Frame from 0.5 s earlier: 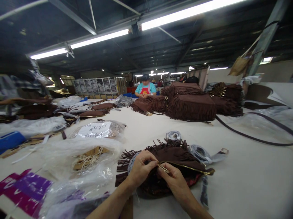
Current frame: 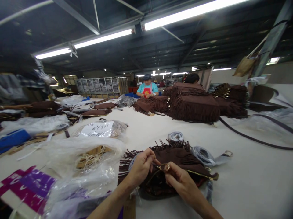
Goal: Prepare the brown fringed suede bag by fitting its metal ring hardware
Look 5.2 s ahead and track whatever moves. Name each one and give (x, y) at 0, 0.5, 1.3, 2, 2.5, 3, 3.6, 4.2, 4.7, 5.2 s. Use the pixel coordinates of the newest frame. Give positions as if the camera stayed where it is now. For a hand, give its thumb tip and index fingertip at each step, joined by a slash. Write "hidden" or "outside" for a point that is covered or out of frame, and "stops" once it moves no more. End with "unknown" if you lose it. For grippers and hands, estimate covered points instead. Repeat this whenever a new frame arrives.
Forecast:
brown fringed suede bag: (168, 170) (167, 169) (168, 169) (168, 169) (168, 169) (168, 168) (165, 172) (160, 172) (155, 181) (160, 171)
gold oval metal ring: (165, 167) (162, 191) (166, 192) (164, 192) (164, 191) (165, 190) (163, 190) hidden hidden hidden
coiled strap in pale plastic wrap: (135, 162) (135, 162) (135, 162) (135, 162) (135, 162) (135, 162) (135, 162) (147, 154) (157, 146) (211, 212)
left hand: (156, 155)/(155, 161) (168, 182)/(169, 186) (167, 173)/(166, 177) (164, 173)/(164, 167) (162, 173)/(163, 167) (165, 172)/(163, 168) (160, 166)/(161, 164) (135, 145)/(138, 142) (141, 152)/(145, 151) (155, 172)/(158, 174)
right hand: (163, 174)/(166, 177) (172, 164)/(171, 165) (169, 165)/(166, 165) (166, 168)/(163, 171) (165, 170)/(163, 176) (167, 170)/(165, 178) (168, 170)/(164, 171) (142, 182)/(133, 168) (158, 150)/(157, 148) outside/(213, 207)

